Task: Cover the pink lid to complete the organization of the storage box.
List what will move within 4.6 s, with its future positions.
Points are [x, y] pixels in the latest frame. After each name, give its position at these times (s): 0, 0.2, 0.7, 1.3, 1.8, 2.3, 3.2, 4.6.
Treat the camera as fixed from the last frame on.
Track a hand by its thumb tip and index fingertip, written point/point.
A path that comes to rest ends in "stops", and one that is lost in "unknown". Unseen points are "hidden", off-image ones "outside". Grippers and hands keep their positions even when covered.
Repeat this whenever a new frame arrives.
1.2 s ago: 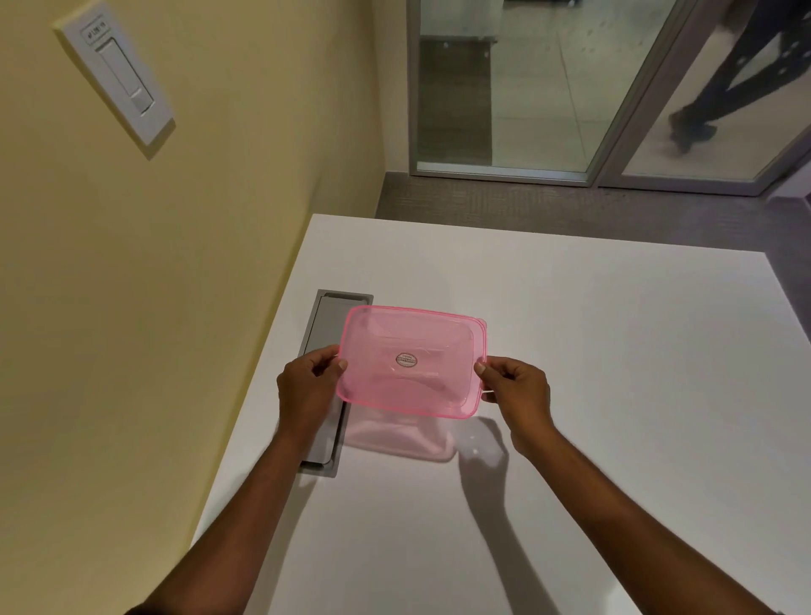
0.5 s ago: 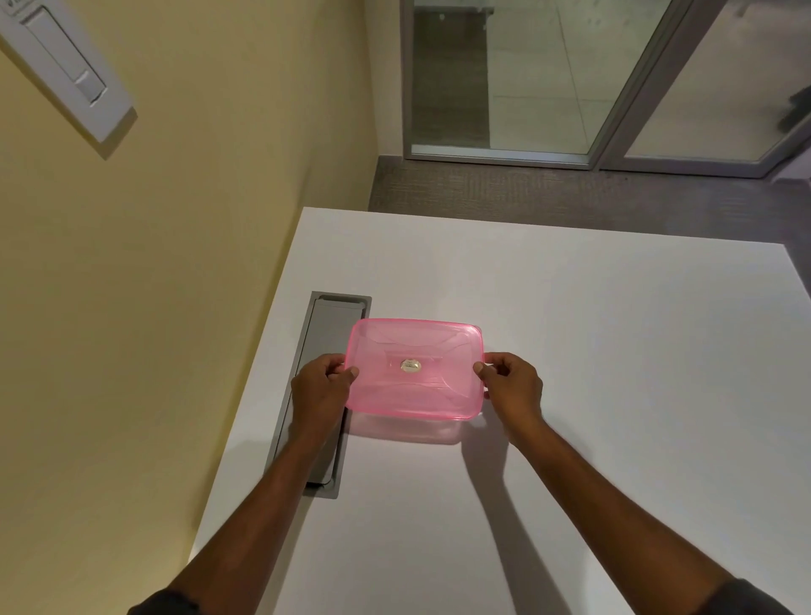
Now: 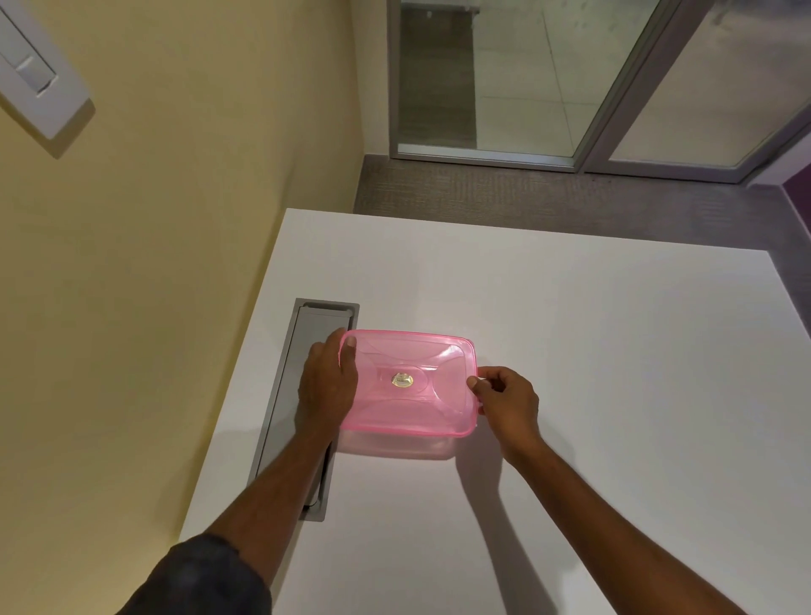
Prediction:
left hand: [346, 340]/[346, 333] [344, 336]/[346, 335] [347, 337]/[348, 334] [346, 336]/[348, 333] [347, 335]/[348, 333] [351, 336]/[331, 355] [347, 332]/[338, 360] [353, 304]/[350, 328]
right hand: [474, 382]/[474, 377] [473, 381]/[474, 377] [468, 365]/[475, 361] [459, 345]/[471, 355] [460, 343]/[475, 361] [459, 408]/[471, 432] [459, 373]/[477, 377] [466, 423]/[469, 439]

